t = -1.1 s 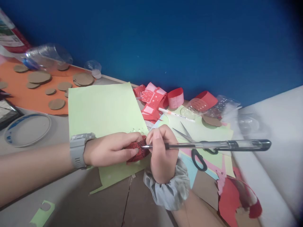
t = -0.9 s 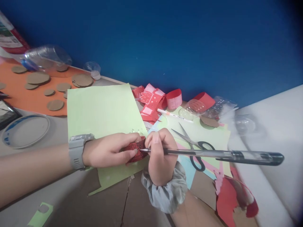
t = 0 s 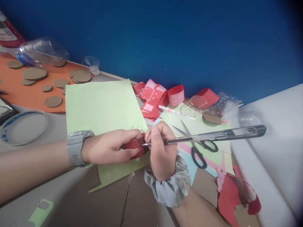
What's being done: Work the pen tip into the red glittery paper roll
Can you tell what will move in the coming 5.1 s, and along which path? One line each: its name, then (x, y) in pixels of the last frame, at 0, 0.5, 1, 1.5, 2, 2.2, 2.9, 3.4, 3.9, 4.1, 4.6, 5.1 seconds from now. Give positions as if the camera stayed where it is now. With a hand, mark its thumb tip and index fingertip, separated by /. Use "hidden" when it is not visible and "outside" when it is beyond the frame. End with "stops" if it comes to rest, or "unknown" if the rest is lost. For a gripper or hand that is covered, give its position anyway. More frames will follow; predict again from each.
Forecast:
black gel pen with clear barrel: (204, 137) (201, 134) (205, 134) (209, 139) (201, 137) (200, 137) (199, 137) (202, 138) (201, 136) (199, 136) stops
right hand: (152, 128)/(153, 143) (148, 132)/(151, 143) (148, 131)/(152, 144) (159, 125)/(159, 142) (152, 126)/(154, 143) (151, 126)/(154, 142) (149, 128)/(154, 141) (149, 128)/(154, 142) (151, 127)/(153, 143) (152, 126)/(154, 141) stops

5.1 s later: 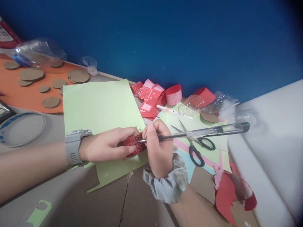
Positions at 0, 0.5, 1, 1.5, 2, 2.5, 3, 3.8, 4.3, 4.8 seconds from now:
black gel pen with clear barrel: (195, 134) (196, 133) (195, 132) (208, 145) (200, 138) (199, 137) (196, 135) (199, 136) stops
red glittery paper roll: (135, 144) (135, 144) (135, 144) (136, 138) stops
left hand: (136, 149)/(132, 150) (136, 148)/(133, 150) (135, 148)/(133, 149) (139, 144)/(137, 146) (138, 146)/(136, 147) (138, 142)/(135, 148) stops
right hand: (149, 124)/(150, 139) (150, 125)/(153, 141) (147, 126)/(151, 140) (158, 125)/(155, 142) (155, 123)/(154, 140) (152, 123)/(153, 139) (148, 124)/(152, 139) stops

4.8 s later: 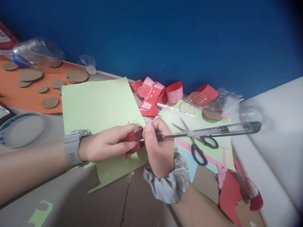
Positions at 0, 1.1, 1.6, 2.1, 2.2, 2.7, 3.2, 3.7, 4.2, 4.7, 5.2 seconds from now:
black gel pen with clear barrel: (200, 133) (198, 132) (199, 131) (197, 129) (199, 129) (199, 129) (198, 129) (192, 128) (193, 127) (192, 128) (195, 129)

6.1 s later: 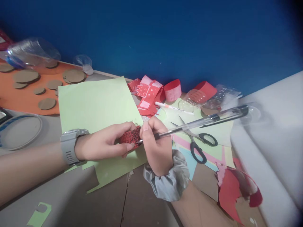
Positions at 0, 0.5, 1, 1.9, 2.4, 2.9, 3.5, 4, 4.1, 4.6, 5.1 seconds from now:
right hand: (143, 126)/(152, 138) (143, 125)/(150, 138) (142, 126)/(150, 138) (146, 123)/(152, 138) (144, 127)/(152, 139) (143, 127)/(152, 139) (143, 127)/(152, 139) (149, 121)/(155, 138) (150, 122)/(155, 138) (146, 124)/(153, 138) (147, 123)/(152, 138)

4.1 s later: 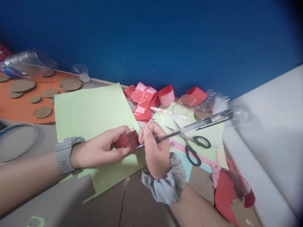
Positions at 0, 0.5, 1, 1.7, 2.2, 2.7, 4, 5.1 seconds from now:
right hand: (144, 127)/(150, 143) (141, 130)/(148, 143) (142, 128)/(147, 143) (138, 131)/(147, 144) stops

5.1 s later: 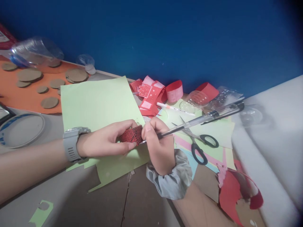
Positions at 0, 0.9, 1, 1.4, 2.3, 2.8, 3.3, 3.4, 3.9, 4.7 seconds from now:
black gel pen with clear barrel: (192, 124) (195, 127) (200, 130) (206, 136) (199, 130) (203, 133) (223, 151) (221, 149) (211, 140) (209, 139)
red glittery paper roll: (132, 136) (135, 135) (136, 135) (137, 140) (139, 142) stops
left hand: (137, 147)/(134, 142) (142, 144)/(137, 143) (142, 144)/(138, 144) (142, 151)/(136, 151) (138, 140)/(134, 149) (139, 142)/(135, 149) (139, 140)/(134, 149) (138, 140)/(134, 150) stops
right hand: (145, 124)/(154, 139) (154, 120)/(155, 136) (158, 120)/(158, 136) (157, 122)/(155, 139) (154, 119)/(154, 135) (155, 120)/(154, 136) (152, 125)/(155, 141) (151, 125)/(155, 141) stops

